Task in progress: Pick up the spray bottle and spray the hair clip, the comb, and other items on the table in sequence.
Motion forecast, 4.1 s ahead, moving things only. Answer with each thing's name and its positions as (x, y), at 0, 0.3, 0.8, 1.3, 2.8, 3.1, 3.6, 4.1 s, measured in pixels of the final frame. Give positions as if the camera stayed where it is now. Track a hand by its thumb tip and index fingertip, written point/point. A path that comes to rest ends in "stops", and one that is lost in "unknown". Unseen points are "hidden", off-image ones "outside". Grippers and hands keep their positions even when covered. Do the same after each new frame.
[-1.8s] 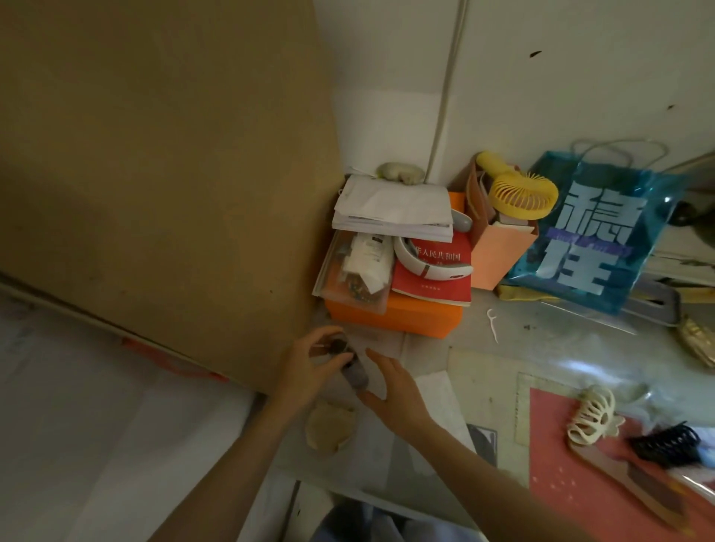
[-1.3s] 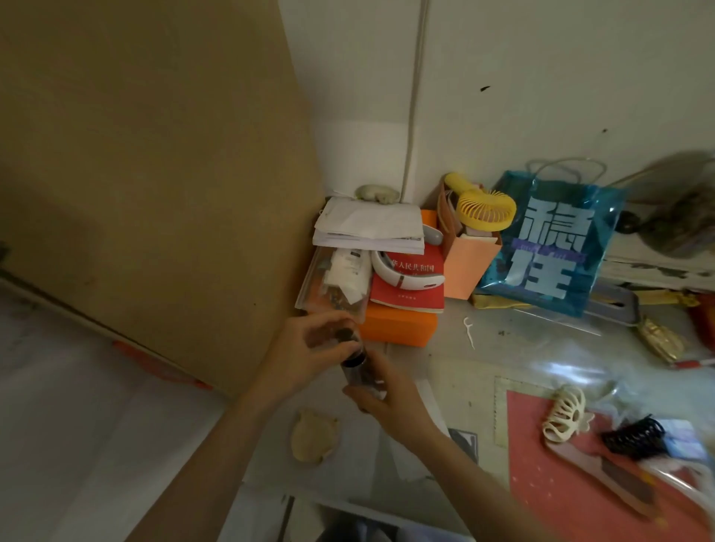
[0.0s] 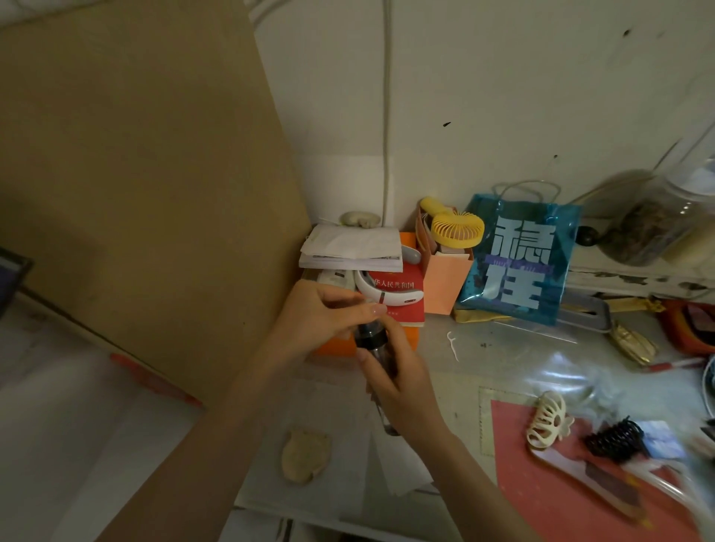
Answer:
clear spray bottle with black nozzle: (383, 374) (386, 378) (395, 388) (398, 405) (640, 444) (698, 443) (714, 444) outside
small clear bottle cap: (368, 316) (373, 316) (344, 325) (325, 387) hidden hidden hidden hidden
cream claw hair clip: (549, 421) (549, 421) (549, 421) (549, 421) (549, 421) (556, 416) (547, 412) (615, 339)
left hand: (383, 307)/(382, 301) (389, 302)/(389, 302) (351, 320)/(347, 304) (336, 399)/(330, 376) (548, 421)/(530, 387) (598, 438)/(570, 410) (587, 418)/(551, 397) (643, 331)/(633, 325)
right hand: (359, 347)/(366, 309) (365, 348)/(371, 313) (375, 369)/(379, 338) (383, 397)/(385, 375) (618, 423)/(628, 406) (670, 426)/(676, 408) (680, 423)/(683, 405) outside

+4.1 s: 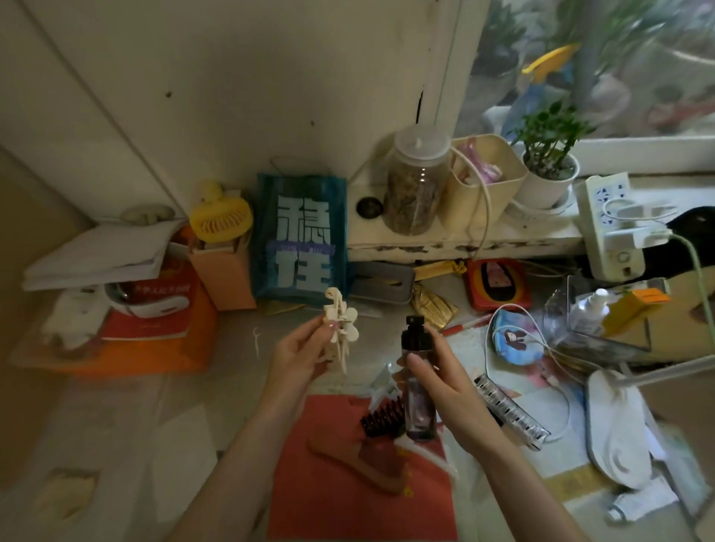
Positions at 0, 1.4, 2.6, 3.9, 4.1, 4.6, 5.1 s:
clear spray bottle with black nozzle: (419, 386) (442, 143) (504, 154) (362, 358) (347, 373) (331, 395) (346, 400)
cream claw hair clip: (340, 329) (250, 61) (227, 57) (297, 302) (291, 330) (285, 385) (289, 395)
left hand: (334, 325)/(339, 315) outside/(272, 26) outside/(254, 16) (294, 304)/(283, 275) (296, 352)/(282, 322) (297, 399)/(285, 377) (300, 411)/(289, 385)

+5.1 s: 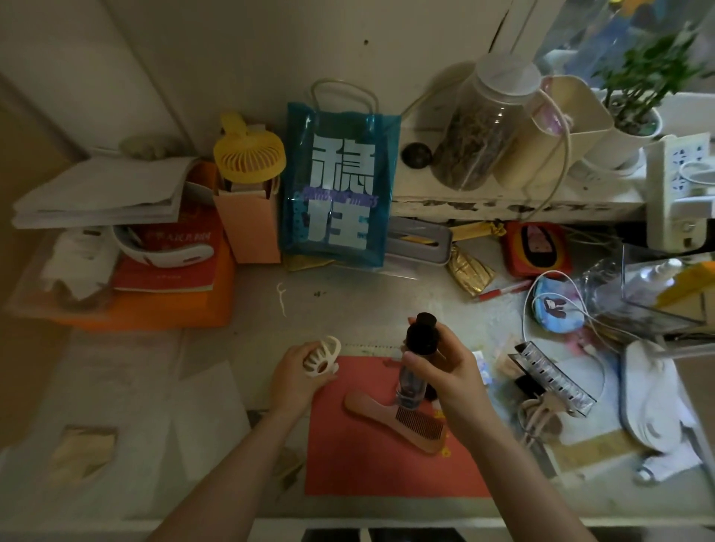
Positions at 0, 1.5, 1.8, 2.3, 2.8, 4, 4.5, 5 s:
clear spray bottle with black nozzle: (416, 367) (168, 403) (166, 411) (265, 439) (455, 433) (471, 449) (494, 390) (570, 149)
cream claw hair clip: (323, 356) (171, 379) stops
brown wooden comb: (394, 420) (394, 420) (394, 420) (394, 420) (398, 419) (382, 414) (353, 284) hidden
left hand: (339, 374)/(324, 347) (187, 389)/(175, 371) (183, 393)/(172, 368) (226, 388)/(218, 353) (381, 415)/(366, 378) (374, 426)/(367, 406) (315, 303)/(306, 280) unknown
right hand: (403, 358)/(406, 324) (155, 393)/(165, 360) (157, 400)/(168, 364) (255, 428)/(272, 394) (443, 420)/(446, 390) (459, 436)/(459, 403) (461, 350)/(464, 299) (591, 59)/outside

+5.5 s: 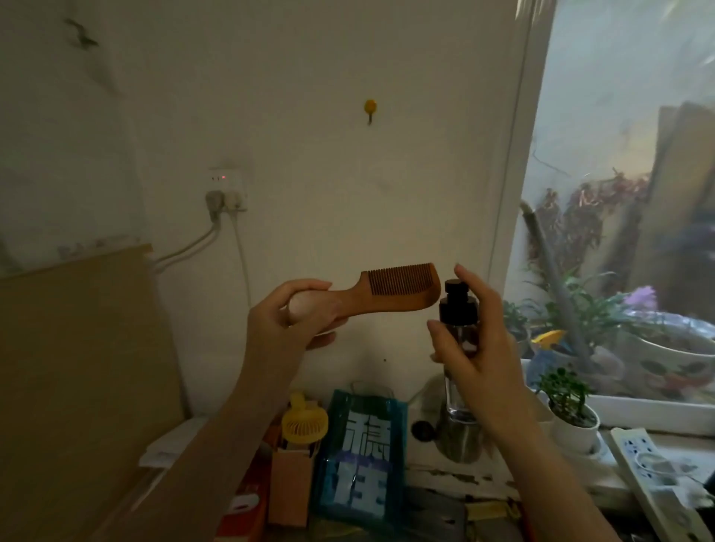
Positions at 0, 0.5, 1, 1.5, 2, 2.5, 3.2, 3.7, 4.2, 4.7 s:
clear spray bottle with black nozzle: (460, 349) (474, 350) (491, 353) (506, 367) (508, 395) (423, 495) outside outside outside outside
brown wooden comb: (365, 294) (380, 287) (385, 289) (386, 291) (386, 307) (323, 434) outside outside outside outside
left hand: (337, 305)/(333, 287) (351, 298)/(346, 278) (355, 298)/(352, 279) (353, 299)/(350, 280) (353, 317)/(350, 297) (294, 450)/(286, 435) outside outside outside outside
right hand: (430, 320)/(455, 266) (436, 321)/(451, 285) (456, 316)/(472, 283) (474, 325)/(497, 295) (481, 354)/(502, 313) (418, 450)/(417, 406) outside/(248, 527) outside outside outside

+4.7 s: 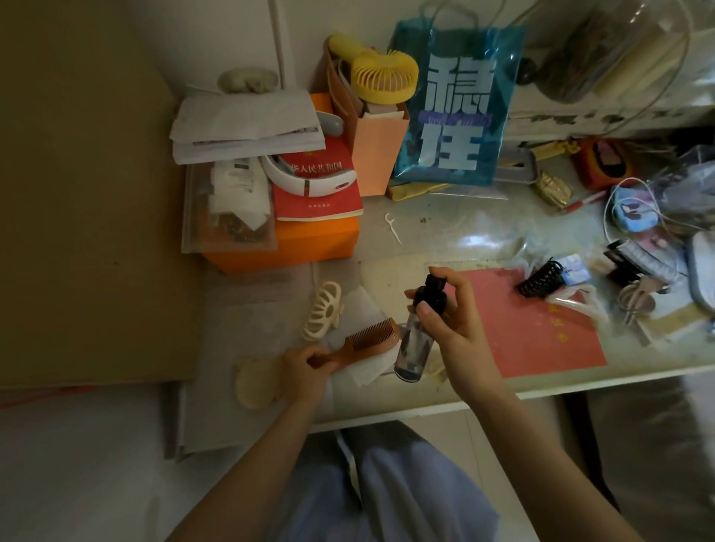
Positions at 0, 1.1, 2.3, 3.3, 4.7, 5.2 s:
clear spray bottle with black nozzle: (420, 333) (672, 285) (711, 268) outside hidden hidden
transparent claw hair clip: (525, 253) (525, 253) (535, 235) outside hidden hidden
left hand: (338, 365)/(333, 357) (533, 288)/(514, 263) (560, 229)/(552, 232) outside unknown
right hand: (419, 308)/(426, 274) (664, 259)/(680, 229) (695, 250)/(706, 224) outside unknown

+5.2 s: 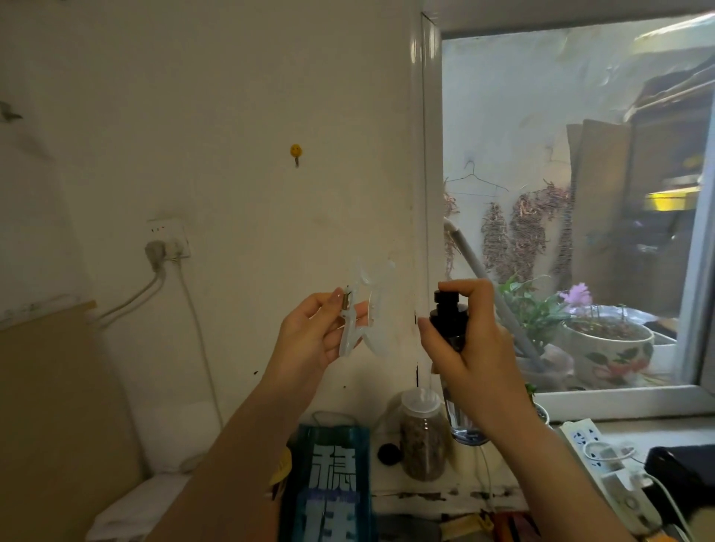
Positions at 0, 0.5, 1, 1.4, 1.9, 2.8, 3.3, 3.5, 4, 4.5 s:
clear spray bottle with black nozzle: (459, 367) (453, 390) (344, 520) outside outside outside outside outside outside outside
transparent claw hair clip: (366, 308) (362, 331) (286, 475) outside outside outside outside stops
left hand: (339, 293)/(354, 302) (338, 318)/(347, 329) (261, 468)/(266, 475) outside outside outside outside outside outside outside
right hand: (417, 319)/(435, 297) (411, 343)/(430, 318) (308, 483)/(323, 449) outside outside outside outside outside outside outside

